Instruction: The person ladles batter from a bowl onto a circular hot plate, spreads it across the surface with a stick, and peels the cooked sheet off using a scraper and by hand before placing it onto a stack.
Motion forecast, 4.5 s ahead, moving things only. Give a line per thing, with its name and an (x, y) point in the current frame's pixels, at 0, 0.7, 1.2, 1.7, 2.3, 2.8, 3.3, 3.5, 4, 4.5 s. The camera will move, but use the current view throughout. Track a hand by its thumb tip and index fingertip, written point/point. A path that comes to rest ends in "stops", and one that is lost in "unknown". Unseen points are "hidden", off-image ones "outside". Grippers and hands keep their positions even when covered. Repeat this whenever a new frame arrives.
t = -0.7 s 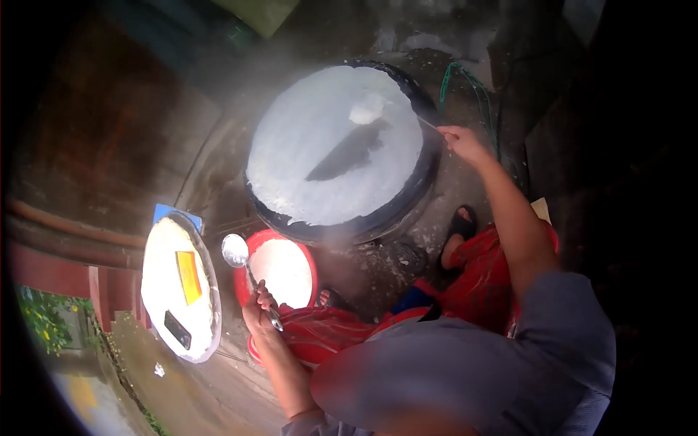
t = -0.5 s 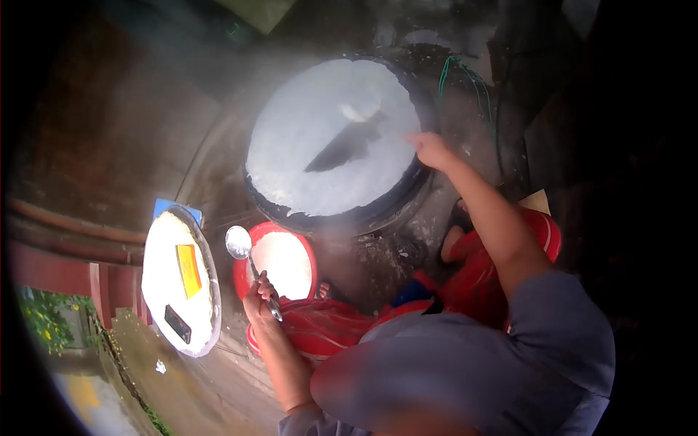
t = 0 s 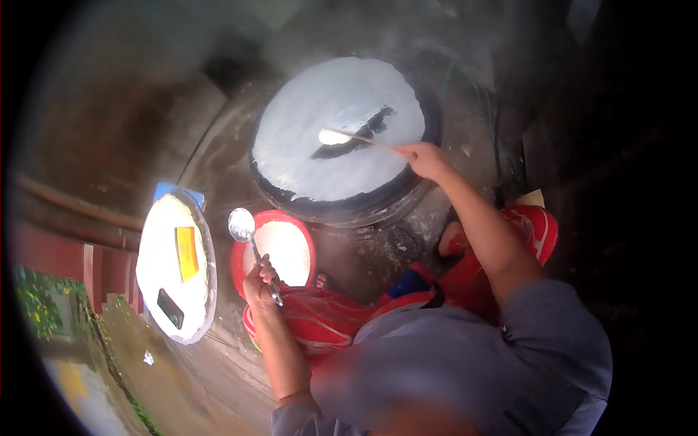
metal ladle: (254, 250) (254, 253) (254, 254) (257, 255) (277, 234) (324, 213) (333, 209) (316, 208) (223, 260) (275, 271)
wooden spreading stick: (371, 142) (339, 183) (387, 155) (419, 146) (439, 135) (396, 181) (367, 194) (375, 158) (393, 192) (358, 199)
left hand: (255, 263)/(265, 256) (254, 266)/(263, 258) (253, 268)/(264, 260) (257, 267)/(267, 260) (275, 262)/(290, 253) (324, 236)/(335, 236) (335, 222)/(346, 220) (310, 227)/(327, 215) (220, 284)/(234, 272) (264, 299)/(269, 296)
right hand: (410, 151)/(403, 145) (382, 205)/(369, 188) (420, 193)/(410, 174) (444, 187)/(442, 169) (456, 166)/(450, 159) (428, 206)/(420, 194) (395, 217)/(387, 206) (406, 190)/(398, 176) (414, 211)/(408, 202) (394, 244)/(386, 204)

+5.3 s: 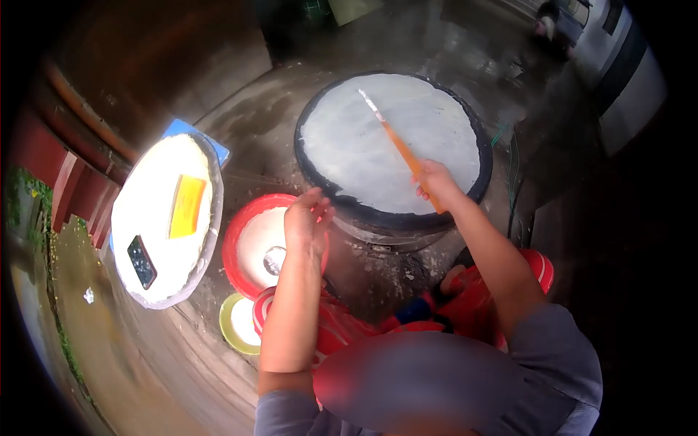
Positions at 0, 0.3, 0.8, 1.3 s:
wooden spreading stick: (402, 148) (388, 131) (385, 124) (391, 117)
left hand: (312, 193)/(316, 187) (314, 181)/(320, 176) (318, 176)/(325, 170) (319, 173)/(327, 169)
right hand: (420, 177)/(412, 163) (403, 151)/(395, 145) (401, 142)/(394, 138) (405, 131)/(397, 125)

